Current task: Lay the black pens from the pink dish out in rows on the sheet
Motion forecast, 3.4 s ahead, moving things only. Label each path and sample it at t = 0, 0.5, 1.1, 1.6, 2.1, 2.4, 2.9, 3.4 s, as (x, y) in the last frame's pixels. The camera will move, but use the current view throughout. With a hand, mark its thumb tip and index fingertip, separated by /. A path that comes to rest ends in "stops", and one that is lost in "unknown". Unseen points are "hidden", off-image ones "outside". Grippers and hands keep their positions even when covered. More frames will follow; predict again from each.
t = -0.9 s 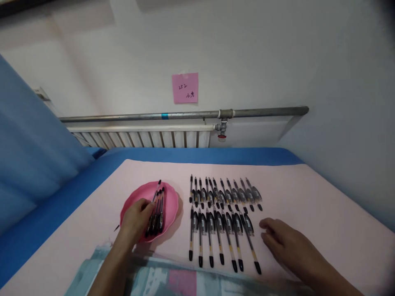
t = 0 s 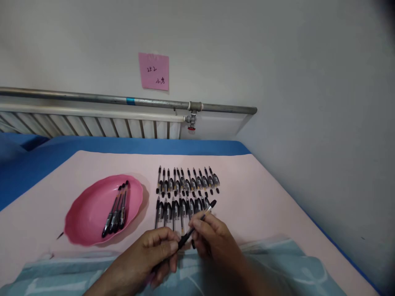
black pen: (194, 227) (201, 220) (194, 223) (187, 232) (192, 223) (193, 224) (195, 224) (192, 228)
clear and black pen cap: (162, 262) (159, 259) (163, 252) (164, 249) (174, 234) (176, 234) (178, 236) hidden
left hand: (180, 238)/(180, 250) (175, 237)/(181, 241) (184, 246)/(184, 236) (183, 255)/(183, 233) (173, 232)/(173, 249) (175, 234)/(174, 250) (176, 234)/(175, 249) (183, 243)/(188, 261)
right hand: (193, 217)/(193, 226) (201, 210)/(199, 218) (194, 215)/(191, 222) (182, 227)/(181, 238) (190, 216)/(187, 222) (189, 220)/(186, 224) (190, 222)/(188, 228) (183, 228)/(183, 239)

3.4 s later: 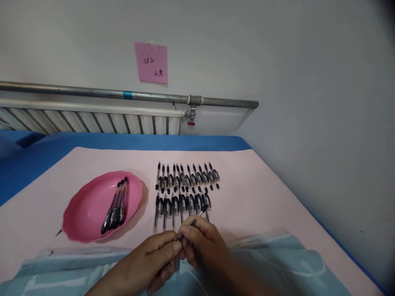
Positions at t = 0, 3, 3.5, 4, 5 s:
black pen: (192, 224) (215, 213) (214, 213) hidden hidden
right hand: (183, 224)/(183, 235) (205, 215)/(210, 198) (211, 217)/(208, 198) (201, 223)/(201, 201) (218, 213)/(209, 203)

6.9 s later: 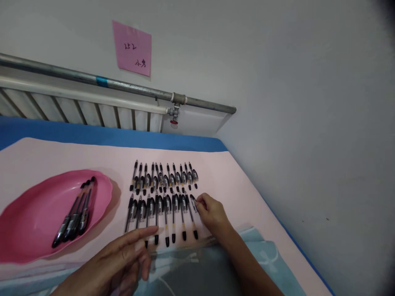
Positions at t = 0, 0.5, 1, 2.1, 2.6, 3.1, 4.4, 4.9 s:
black pen: (72, 211) (72, 211) hidden (86, 202) (160, 247) (192, 209) (205, 210) (201, 214)
clear and black pen cap: (60, 234) (60, 234) hidden (93, 226) (137, 289) (130, 277) (132, 269) (132, 268)
left hand: (147, 239)/(159, 229) (145, 238)/(156, 230) (92, 208)/(94, 207) (86, 202)/(90, 206) (158, 252)/(158, 262) (152, 245)/(150, 263) (150, 243)/(152, 251) (151, 244)/(150, 253)
right hand: (198, 202)/(197, 206) (196, 200)/(195, 204) (196, 197)/(194, 201) (189, 205)/(187, 205) (163, 227)/(162, 237) (197, 196)/(194, 202) (206, 211)/(200, 206) (204, 213)/(199, 210)

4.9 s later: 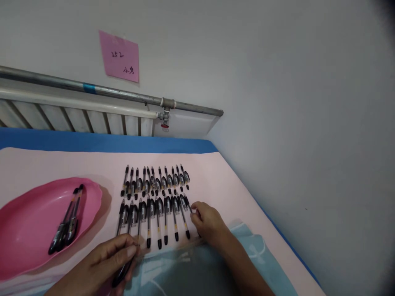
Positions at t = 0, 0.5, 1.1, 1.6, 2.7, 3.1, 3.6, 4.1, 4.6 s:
black pen: (66, 217) (66, 217) (66, 217) (66, 217) (66, 217) (66, 217) (66, 213) (59, 213) (141, 240)
clear and black pen cap: (122, 271) (127, 265) (143, 263) (196, 202) (190, 203) stops
clear and black pen cap: (56, 241) (56, 241) (56, 241) (56, 241) (56, 241) (56, 241) (54, 239) (52, 238) (119, 267)
left hand: (141, 246)/(141, 255) (135, 238)/(142, 239) (145, 239)/(148, 258) (145, 242)/(146, 250) (143, 244)/(146, 249) (137, 240)/(140, 244) (62, 213)/(61, 211) (66, 212)/(65, 211) (140, 234)/(144, 237)
right hand: (195, 213)/(190, 210) (187, 210)/(183, 212) (149, 266)/(135, 271) (197, 198)/(194, 199) (193, 199)/(189, 199) (193, 199)/(188, 197) (193, 197)/(189, 195) (191, 198)/(189, 196) (158, 234)/(152, 227)

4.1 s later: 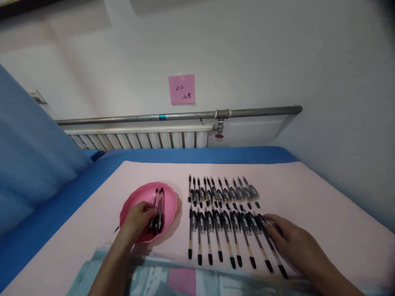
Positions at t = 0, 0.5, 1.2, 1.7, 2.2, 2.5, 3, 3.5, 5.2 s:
black pen: (154, 208) (220, 252) (259, 233) (233, 258) (229, 270) (280, 231) (281, 238) (280, 239) (285, 234)
clear and black pen cap: (151, 225) (202, 270) (211, 258) (201, 238) (204, 246) (203, 254) (201, 255) (207, 251) (278, 221)
left hand: (157, 208)/(156, 207) (218, 245)/(221, 249) (225, 265)/(222, 266) (213, 236)/(206, 248) (222, 251)/(216, 250) (213, 241)/(213, 240) (209, 236)/(214, 242) (209, 243)/(218, 242) (219, 250)/(222, 246)
right hand: (266, 221)/(261, 217) (237, 252)/(227, 242) (269, 220)/(263, 224) (241, 273)/(225, 265) (224, 280)/(222, 269) (273, 225)/(272, 225) (279, 234)/(273, 231) (279, 234)/(269, 228) (287, 223)/(279, 224)

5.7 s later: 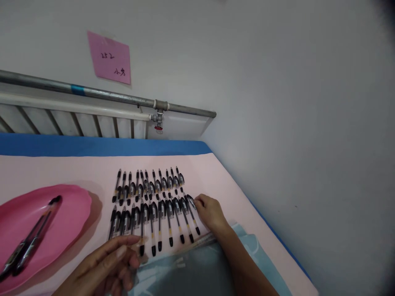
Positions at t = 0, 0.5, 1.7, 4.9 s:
black pen: (26, 239) (26, 239) (74, 223) (196, 208)
clear and black pen cap: (10, 264) (10, 264) (57, 261) (112, 258)
right hand: (197, 200)/(193, 204) (196, 200)/(192, 204) (185, 204)/(183, 204) (199, 203)/(192, 199)

